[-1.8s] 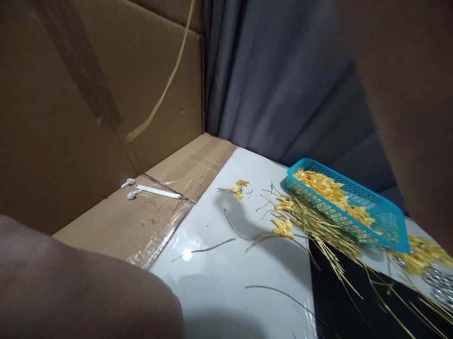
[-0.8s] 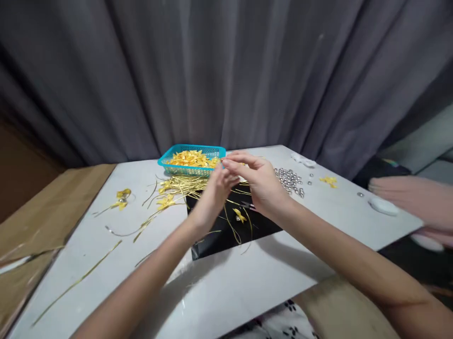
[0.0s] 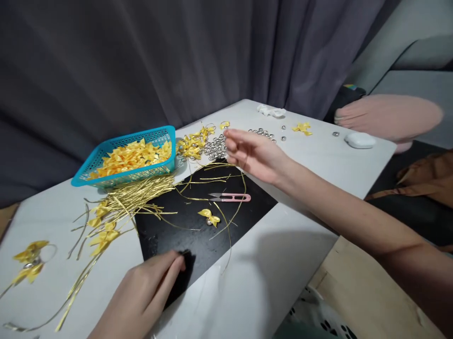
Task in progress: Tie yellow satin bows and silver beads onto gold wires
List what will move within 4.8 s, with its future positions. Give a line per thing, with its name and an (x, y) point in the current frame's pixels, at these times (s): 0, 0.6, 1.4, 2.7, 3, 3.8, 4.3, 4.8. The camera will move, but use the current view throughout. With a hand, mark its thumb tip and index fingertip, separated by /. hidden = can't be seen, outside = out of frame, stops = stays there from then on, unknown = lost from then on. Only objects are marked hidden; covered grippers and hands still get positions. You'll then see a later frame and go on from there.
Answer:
gold wire: (237, 170) (222, 214) (227, 233) (199, 224) (202, 223) (192, 225) (200, 225) (201, 226)
yellow satin bow with silver bead: (210, 218) (192, 216) (191, 214) (183, 209) stops
left hand: (187, 261)/(183, 280) (192, 211)/(183, 211) (189, 209)/(179, 213) (183, 214)/(196, 202) (194, 215)/(206, 213) (186, 220)/(182, 222) (201, 220)/(197, 235) (199, 221)/(197, 234)
right hand: (224, 131)/(226, 136) (212, 197)/(212, 205) (240, 296)/(242, 307) (210, 213)/(212, 226) (201, 204)/(206, 213) (194, 226)/(197, 226) (197, 224)/(198, 220) (199, 224)/(199, 224)

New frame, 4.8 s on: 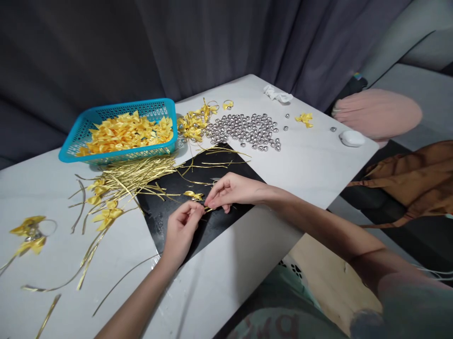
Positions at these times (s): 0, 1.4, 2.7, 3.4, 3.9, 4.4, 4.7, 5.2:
gold wire: (207, 210) (211, 210) (196, 203) (195, 201) (195, 202) (199, 203) (197, 203) (201, 202)
left hand: (207, 206)/(203, 216) (212, 209)/(208, 217) (192, 193)/(189, 195) (191, 193)/(186, 191) (191, 194)/(186, 192) (195, 195)/(186, 194) (196, 197)/(187, 193) (192, 198)/(189, 191)
right hand: (207, 209)/(206, 208) (211, 208)/(211, 212) (200, 198)/(201, 202) (201, 211)/(205, 215) (199, 197)/(203, 199) (197, 198)/(200, 199) (199, 198)/(201, 200) (199, 196)/(203, 197)

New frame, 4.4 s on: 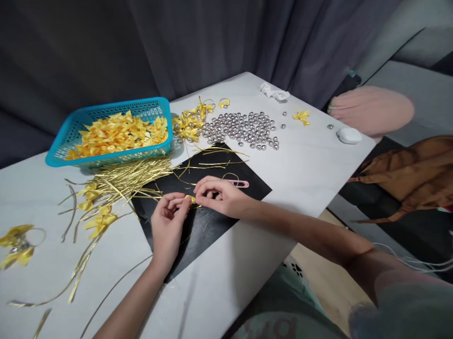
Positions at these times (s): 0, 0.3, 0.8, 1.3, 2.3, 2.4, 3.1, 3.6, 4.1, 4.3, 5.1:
gold wire: (197, 206) (195, 206) (199, 205) (197, 206) (197, 207) (197, 207) (198, 209) (199, 212) (196, 218) (176, 194) (181, 210)
yellow satin bow with silver bead: (193, 200) (192, 202) (192, 201) (194, 202) (194, 203) (194, 203) (193, 206) (194, 206) (202, 215) (201, 214) (173, 193)
left hand: (193, 198)/(183, 197) (193, 200)/(184, 196) (189, 201)/(186, 194) (197, 202)/(194, 201) (197, 206)/(191, 204) (197, 207)/(191, 204) (196, 207)/(192, 206) (197, 206)/(190, 205) (203, 209)/(197, 220) (207, 214)/(201, 225) (176, 198)/(171, 206)
right hand: (195, 201)/(198, 202) (197, 200)/(199, 203) (197, 198)/(201, 199) (198, 199)/(200, 203) (196, 204)/(200, 203) (194, 205)/(201, 200) (200, 204)/(200, 209) (197, 207)/(200, 206) (206, 212)/(208, 214) (206, 214)/(209, 215) (205, 192)/(201, 182)

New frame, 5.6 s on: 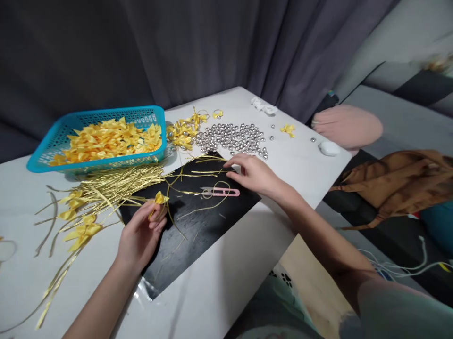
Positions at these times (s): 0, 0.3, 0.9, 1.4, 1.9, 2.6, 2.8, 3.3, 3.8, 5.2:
gold wire: (172, 219) (174, 222) (177, 226) stops
yellow satin bow with silver bead: (160, 200) (163, 201) (177, 205) (177, 203) (181, 204) (181, 204) (181, 204) (182, 204) (181, 203) (176, 207)
thin gold string: (219, 200) (219, 200) (206, 206) (193, 220) (195, 211) (213, 208) (213, 208) (208, 209) (192, 215) (186, 216)
left hand: (159, 207)/(153, 213) (161, 205)/(156, 218) (174, 207)/(176, 215) (174, 207)/(177, 213) (177, 208)/(180, 215) (177, 208)/(180, 214) (178, 208)/(181, 215) (178, 208)/(180, 215) (177, 208)/(179, 214) (173, 210)/(172, 221)
right hand: (227, 174)/(223, 171) (207, 192)/(205, 186) (202, 184)/(203, 188) (187, 210)/(192, 213) (208, 220)/(208, 219) (216, 197)/(206, 198) (213, 194)/(209, 191) (215, 225)/(221, 221) (194, 226)/(203, 218) (191, 216)/(189, 224)

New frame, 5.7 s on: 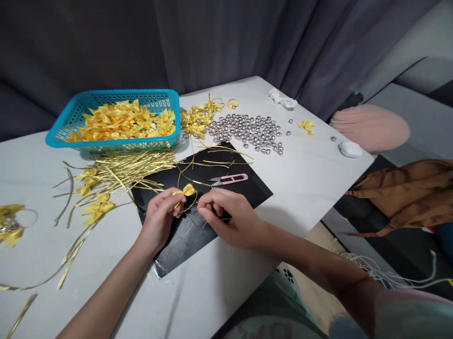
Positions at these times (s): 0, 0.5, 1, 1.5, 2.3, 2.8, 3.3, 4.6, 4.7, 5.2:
yellow satin bow with silver bead: (188, 190) (188, 201) (196, 192) (194, 192) (194, 189) (191, 191) (191, 191) (190, 193) stops
thin gold string: (197, 206) (214, 213) (218, 205) (217, 204) (209, 208) (198, 204) (195, 204) (195, 207) stops
left hand: (185, 193)/(185, 203) (191, 195)/(192, 202) (192, 196)/(193, 205) (190, 197)/(195, 203) (192, 195)/(194, 199) (188, 194)/(192, 202) (187, 195)/(190, 204) (187, 196)/(189, 208) stops
right hand: (202, 208)/(200, 215) (170, 195)/(172, 195) (177, 183)/(171, 177) (187, 183)/(186, 182) (197, 187)/(196, 188) (203, 199)/(199, 202) (200, 200)/(194, 204) (201, 200)/(195, 209) (200, 201)/(193, 209) (198, 200)/(191, 207)

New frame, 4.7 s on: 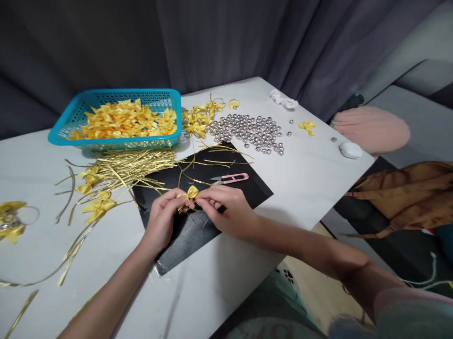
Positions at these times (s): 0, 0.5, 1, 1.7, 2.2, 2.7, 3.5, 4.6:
yellow satin bow with silver bead: (191, 192) (190, 193) (189, 193) (190, 194) (192, 192) (192, 192) (190, 200) (192, 202)

